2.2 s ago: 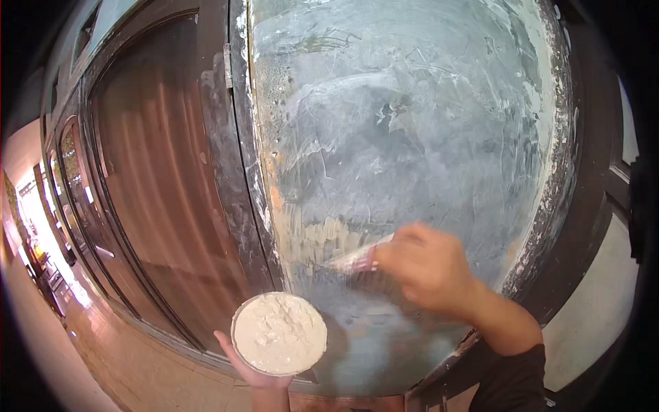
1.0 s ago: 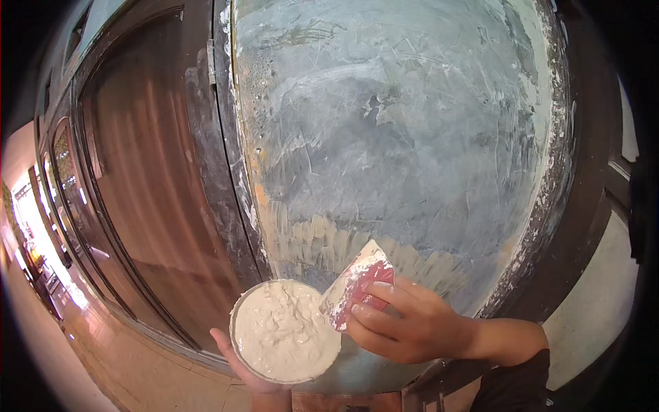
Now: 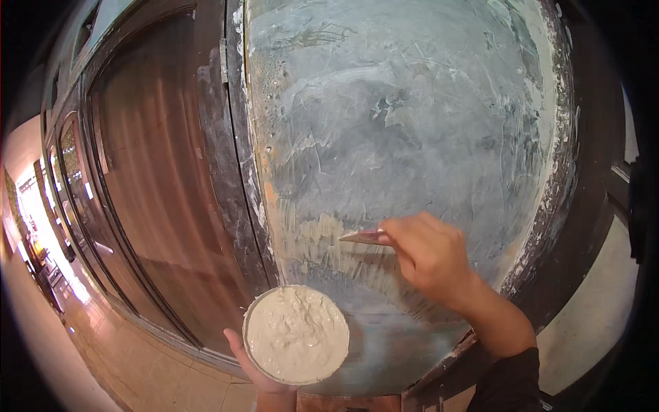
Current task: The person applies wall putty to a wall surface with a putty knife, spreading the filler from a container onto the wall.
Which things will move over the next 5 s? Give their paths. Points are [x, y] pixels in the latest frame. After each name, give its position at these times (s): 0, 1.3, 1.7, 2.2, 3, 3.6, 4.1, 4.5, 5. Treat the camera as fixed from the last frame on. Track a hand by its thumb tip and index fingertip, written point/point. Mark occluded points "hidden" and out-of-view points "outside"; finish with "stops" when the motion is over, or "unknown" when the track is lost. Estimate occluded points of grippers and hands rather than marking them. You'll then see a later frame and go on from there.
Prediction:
round container of white putty: [295, 335] [290, 334] [286, 325] [283, 329] [279, 333] [277, 331] [275, 328] [272, 331] [268, 335]
red putty knife: [367, 238] [383, 218] [352, 288] [346, 287] [334, 281] [377, 222] [400, 222] stops
left hand: [221, 331]/[269, 297] [220, 330]/[261, 298] [219, 322]/[262, 291] [217, 325]/[260, 294] [214, 321]/[258, 297] [215, 317]/[256, 294] [213, 314]/[255, 293] [211, 317]/[251, 296] [207, 321]/[246, 299]
right hand: [391, 243]/[387, 234] [398, 199]/[398, 193] [364, 330]/[350, 321] [354, 325]/[342, 315] [338, 315]/[331, 302] [399, 223]/[399, 215] [414, 210]/[418, 199] [415, 205]/[419, 196] [419, 204]/[422, 196]

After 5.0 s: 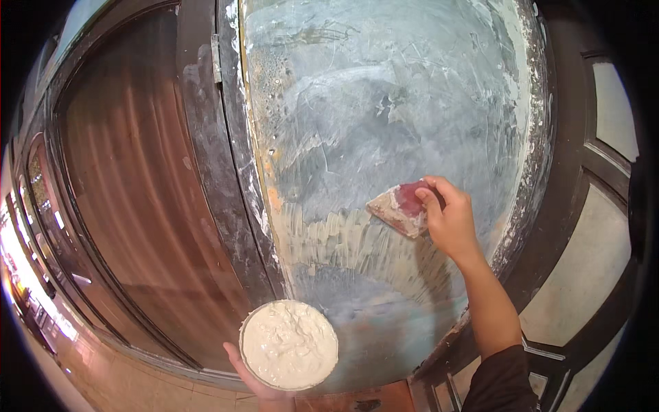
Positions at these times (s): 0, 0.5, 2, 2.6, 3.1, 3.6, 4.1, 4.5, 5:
round container of white putty: [288, 345] [296, 346] [390, 329] [394, 334] [396, 338] [393, 339] [388, 335] [381, 328] [364, 342]
red putty knife: [402, 208] [409, 218] [458, 271] [458, 280] [453, 285] [448, 289] [449, 285] [436, 261] [397, 207]
left hand: [221, 344]/[258, 312] [231, 342]/[269, 313] [325, 337]/[365, 296] unknown
right hand: [419, 192]/[419, 185] [432, 210]/[431, 201] [470, 296]/[470, 287] [472, 310]/[468, 303] [468, 316]/[461, 310] [463, 316]/[457, 310] [463, 309]/[459, 301] [454, 255]/[454, 250] [402, 188]/[398, 191]

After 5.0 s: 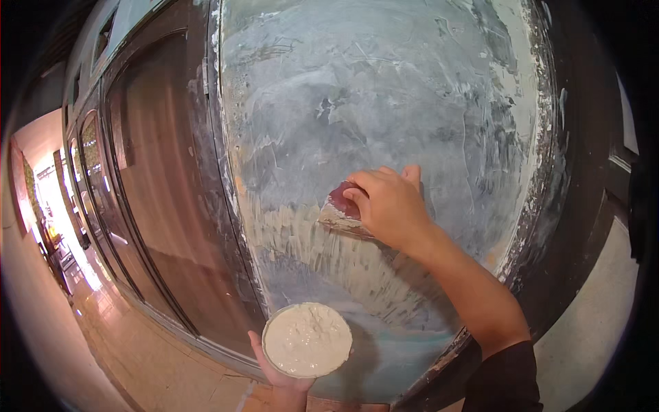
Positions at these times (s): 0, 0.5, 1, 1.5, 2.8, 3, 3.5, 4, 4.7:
round container of white putty: [307, 340] [302, 345] [299, 348] [294, 350] [295, 351] [299, 348] [299, 349] [298, 348] [295, 366]
red putty knife: [343, 210] [338, 210] [344, 207] [350, 206] [352, 207] [337, 226] [337, 225] [348, 299] [379, 312]
left hand: [247, 337]/[288, 311] [242, 339]/[284, 315] [242, 342]/[283, 319] [236, 346]/[273, 321] [236, 346]/[275, 321] [237, 345]/[275, 319] [238, 343]/[277, 318] [236, 341]/[279, 316] [227, 352]/[271, 328]
right hand: [349, 191]/[349, 195] [346, 192]/[349, 194] [352, 190]/[354, 192] [356, 188]/[358, 188] [362, 188]/[364, 186] [346, 211]/[350, 208] [352, 210]/[355, 209] [352, 257]/[355, 259] [374, 282]/[375, 288]

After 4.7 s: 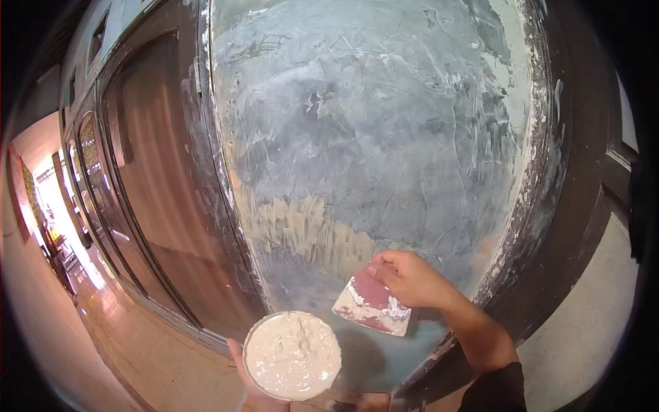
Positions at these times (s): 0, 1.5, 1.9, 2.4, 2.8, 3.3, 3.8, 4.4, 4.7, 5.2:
round container of white putty: [292, 355] [251, 344] [257, 348] [270, 353] [281, 357] [310, 367] [314, 362] [292, 343] [289, 339] [290, 337]
red putty knife: [372, 302] [294, 323] [299, 325] [308, 327] [320, 327] [343, 328] [338, 314] [362, 213] [358, 212] [369, 202]
left hand: [228, 342]/[269, 318] [202, 338]/[241, 317] [208, 339]/[249, 320] unknown
right hand: [366, 272]/[369, 277] [310, 352]/[287, 342] [312, 355]/[288, 344] [316, 359]/[297, 347] [328, 358]/[310, 349] [351, 357]/[335, 349] [361, 328]/[351, 321] [375, 203]/[379, 191] [370, 196]/[376, 187] [376, 190]/[383, 181]

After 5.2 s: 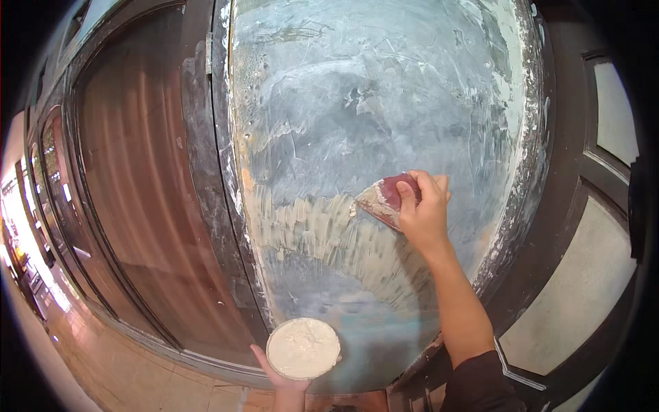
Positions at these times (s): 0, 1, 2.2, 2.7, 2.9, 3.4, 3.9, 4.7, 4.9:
round container of white putty: [304, 348] [304, 351] [300, 355] [298, 353] [297, 354] [295, 350] [281, 327] [293, 326] [296, 331]
red putty knife: [388, 200] [378, 213] [379, 215] [383, 219] [399, 204] [407, 196] [360, 288] [361, 279] [359, 278]
left hand: [250, 347]/[292, 325] [252, 349]/[293, 326] [248, 353]/[288, 330] [246, 350]/[289, 327] [244, 351]/[287, 327] [239, 347]/[284, 323] [213, 323]/[264, 292] [218, 319]/[270, 288] [220, 322]/[274, 290]
right hand: [396, 188]/[401, 180] [388, 198]/[392, 189] [395, 193]/[399, 187] [397, 201]/[402, 195] [409, 189]/[415, 184] [421, 181]/[424, 179] [373, 313]/[361, 311] [379, 324]/[365, 313] [378, 326]/[363, 314]

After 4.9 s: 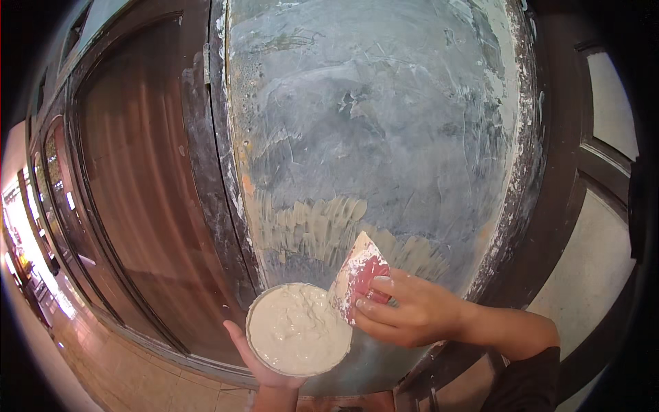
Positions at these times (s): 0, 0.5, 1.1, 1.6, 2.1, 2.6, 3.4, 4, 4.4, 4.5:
round container of white putty: [299, 330] [311, 339] [324, 343] [324, 351] [313, 350] [309, 348] [306, 348] [307, 334] stops
red putty knife: [359, 276] [359, 278] [356, 284] [390, 233] [394, 217] [395, 215] [398, 216] [367, 288] stops
left hand: [225, 322]/[277, 290] [235, 329]/[292, 300] [253, 329]/[312, 305] [256, 337]/[312, 316] [246, 339]/[298, 317] [243, 339]/[293, 317] [240, 337]/[289, 316] [239, 324]/[289, 299] stops
right hand: [379, 323]/[364, 311] [376, 324]/[361, 312] [369, 326]/[356, 314] [404, 242]/[403, 232] [405, 203]/[407, 196] [408, 199]/[410, 192] [411, 200]/[413, 194] [378, 326]/[367, 315] stops

